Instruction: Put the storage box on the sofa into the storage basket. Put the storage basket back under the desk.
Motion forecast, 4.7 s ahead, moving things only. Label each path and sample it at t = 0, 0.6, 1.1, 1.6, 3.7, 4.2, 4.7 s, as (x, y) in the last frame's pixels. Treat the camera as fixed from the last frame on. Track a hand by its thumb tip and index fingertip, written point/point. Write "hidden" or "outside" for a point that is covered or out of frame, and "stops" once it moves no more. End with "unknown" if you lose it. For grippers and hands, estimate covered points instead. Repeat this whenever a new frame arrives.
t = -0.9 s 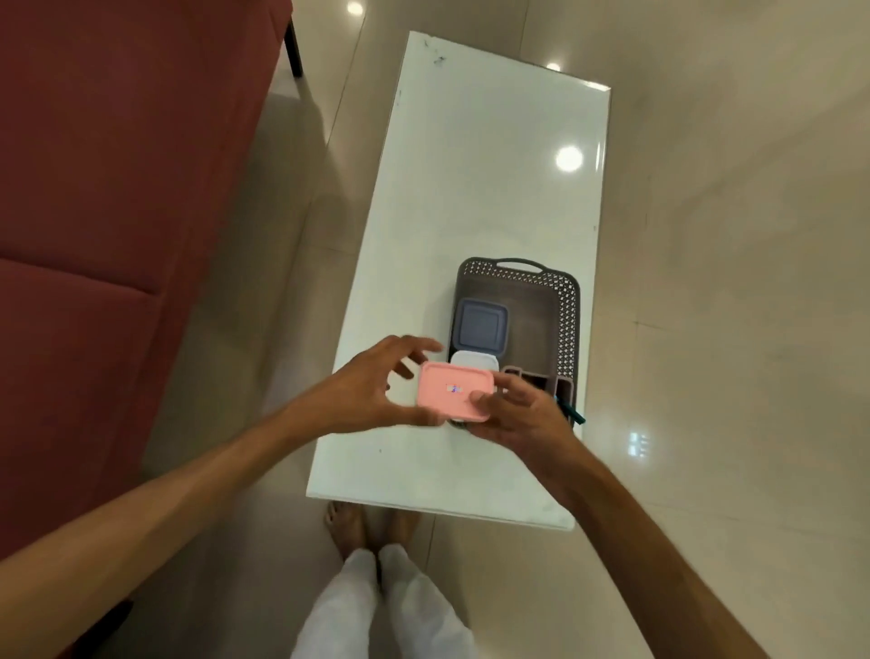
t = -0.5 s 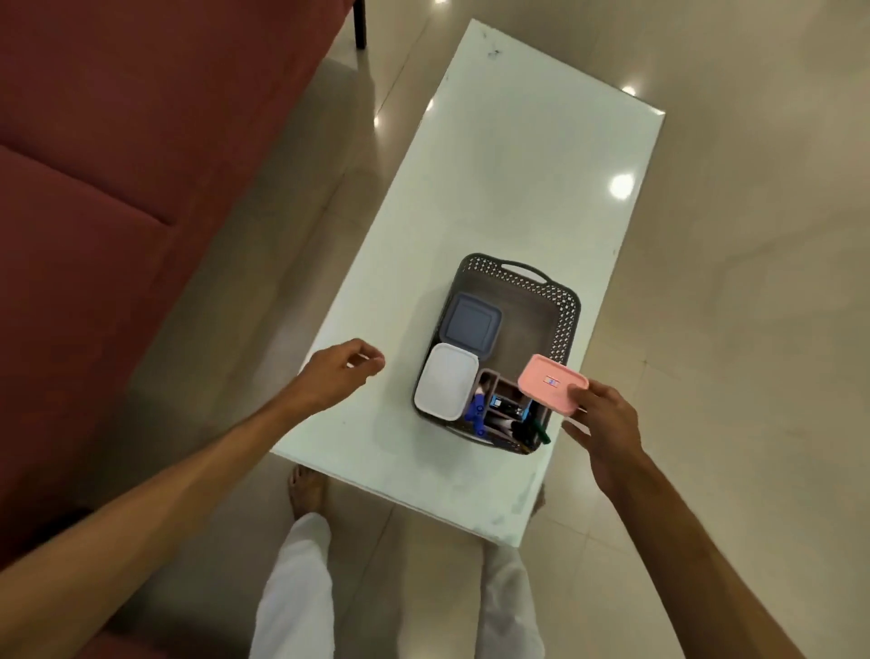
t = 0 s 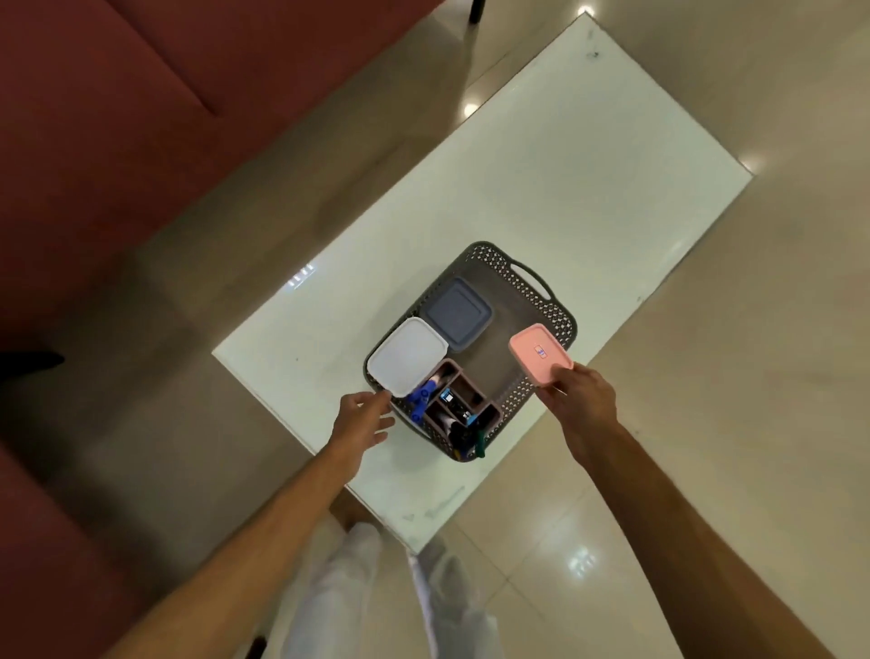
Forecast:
small pink lidded storage box: (541, 353) (512, 292) (490, 282) (507, 354) (483, 378) (468, 369) (454, 360)
gray perforated storage basket: (470, 351) (470, 351) (470, 351) (485, 426) (465, 404) (450, 392) (434, 379)
left hand: (389, 394)/(379, 403) (397, 412)/(407, 404) (400, 416)/(413, 409) (411, 504)/(421, 493) (417, 463)/(424, 463) unknown
right hand: (552, 375)/(554, 367) (525, 305)/(528, 304) (526, 260)/(535, 249) (555, 349)/(551, 363) (487, 385)/(497, 367) unknown

